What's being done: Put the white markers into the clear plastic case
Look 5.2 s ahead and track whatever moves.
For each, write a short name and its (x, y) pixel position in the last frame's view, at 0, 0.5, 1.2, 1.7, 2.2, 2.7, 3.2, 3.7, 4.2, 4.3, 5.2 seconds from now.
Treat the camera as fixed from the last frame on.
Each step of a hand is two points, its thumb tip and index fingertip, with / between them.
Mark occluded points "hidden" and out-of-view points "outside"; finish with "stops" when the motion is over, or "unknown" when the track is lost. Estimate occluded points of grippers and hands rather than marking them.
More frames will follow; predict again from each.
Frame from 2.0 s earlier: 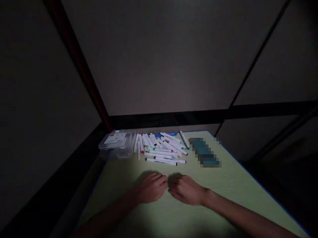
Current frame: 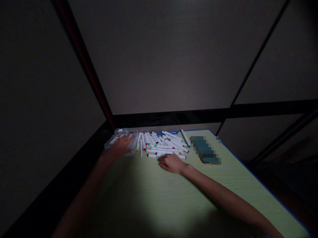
clear plastic hinged case: (122, 141) (141, 138) (170, 156) (170, 159) stops
left hand: (129, 148)/(134, 138) (148, 149)/(156, 139) (160, 152)/(154, 140) (161, 156)/(159, 151) (158, 158)/(158, 154) (159, 159)/(159, 155) (159, 160)/(159, 155) (159, 159)/(160, 155) (158, 155)/(159, 158) stops
right hand: (161, 164)/(163, 166) (164, 147)/(157, 147) (180, 153)/(178, 148) (184, 153)/(180, 148) (183, 156)/(180, 151) (184, 156)/(181, 153) (184, 154)/(181, 153) (185, 155)/(181, 154) (184, 155)/(181, 154) (184, 154)/(181, 155) (183, 154)/(183, 158)

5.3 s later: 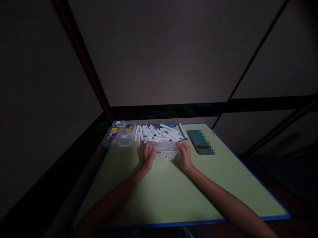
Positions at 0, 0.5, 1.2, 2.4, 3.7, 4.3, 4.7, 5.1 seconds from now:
clear plastic hinged case: (166, 151) (167, 141) (165, 143) (166, 141) (159, 137) (160, 139) (167, 146) (166, 166)
left hand: (156, 148)/(154, 145) (162, 149)/(161, 143) (153, 143)/(152, 140) (149, 144)/(154, 137) (138, 138)/(151, 137) (131, 137)/(149, 134) (143, 138)/(147, 138) (143, 160)/(142, 153)
right hand: (179, 144)/(179, 148) (184, 140)/(178, 141) (180, 144)/(179, 143) (181, 143)/(181, 145) (180, 145)/(181, 143) (185, 140)/(185, 140) (192, 141)/(191, 143) (192, 156)/(193, 154)

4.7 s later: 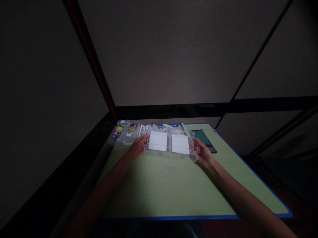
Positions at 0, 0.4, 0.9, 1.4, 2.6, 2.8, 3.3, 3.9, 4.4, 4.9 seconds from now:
clear plastic hinged case: (169, 143) (169, 162) (169, 166) (169, 166) (169, 168) (169, 168) (169, 168) (168, 170) stops
left hand: (147, 136)/(151, 136) (147, 156)/(146, 151) (147, 159)/(147, 154) (147, 158)/(147, 154) (143, 164)/(145, 160) (143, 164)/(146, 161) (143, 164)/(145, 161) (143, 165)/(144, 162) (141, 166)/(143, 162) (142, 165)/(140, 158)
right hand: (194, 139)/(194, 142) (195, 154)/(195, 152) (194, 160)/(193, 160) (194, 161)/(193, 161) (195, 162)/(195, 163) (195, 162)/(195, 162) (195, 162)/(195, 162) (193, 163)/(193, 164) (193, 163)/(193, 165) (193, 161)/(192, 159)

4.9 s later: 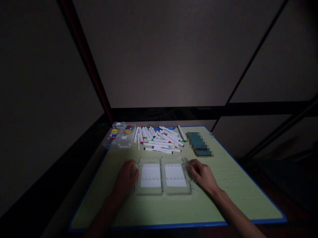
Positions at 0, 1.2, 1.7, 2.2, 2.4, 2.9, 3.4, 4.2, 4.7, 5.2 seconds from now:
left hand: (137, 170)/(136, 163) (148, 149)/(150, 142) (148, 148)/(149, 143) (149, 150)/(150, 148) (150, 151)/(151, 150) (147, 146)/(149, 145) (146, 145)/(147, 146) (148, 146)/(149, 141) (149, 150)/(149, 149) (149, 151)/(150, 150)
right hand: (190, 166)/(189, 164) (177, 144)/(175, 143) (175, 147)/(174, 145) (175, 147)/(174, 145) (175, 147)/(174, 145) (175, 146)/(174, 145) (176, 147)/(176, 147) (176, 146)/(176, 148) (175, 151)/(177, 151) (175, 150)/(177, 151)

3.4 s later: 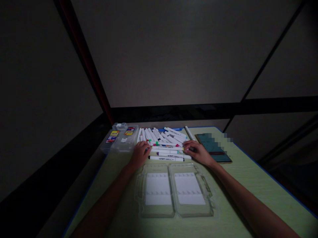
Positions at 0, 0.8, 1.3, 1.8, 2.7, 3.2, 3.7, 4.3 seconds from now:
white marker with black ends: (167, 158) (167, 158) (168, 158) (166, 157) (150, 175) (148, 176) (148, 177) (144, 179)
left hand: (150, 149)/(152, 149) (152, 150)/(154, 144) (153, 155)/(154, 153) (154, 156)/(155, 155) (151, 149)/(149, 150) (153, 152)/(151, 153) (154, 153)/(151, 154) (148, 153)/(145, 156)

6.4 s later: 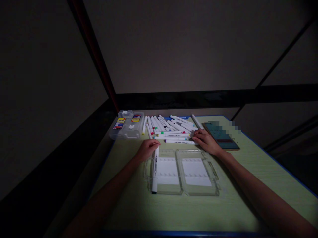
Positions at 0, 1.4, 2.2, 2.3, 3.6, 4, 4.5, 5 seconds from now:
white marker with black ends: (156, 169) (154, 166) (169, 145) (169, 144) (173, 147) stops
left hand: (158, 146)/(161, 147) (155, 143)/(156, 146) (152, 137)/(152, 141) (152, 137)/(151, 142) (158, 145)/(157, 148) (158, 146)/(158, 148) (157, 142)/(157, 147) (155, 141)/(156, 145)

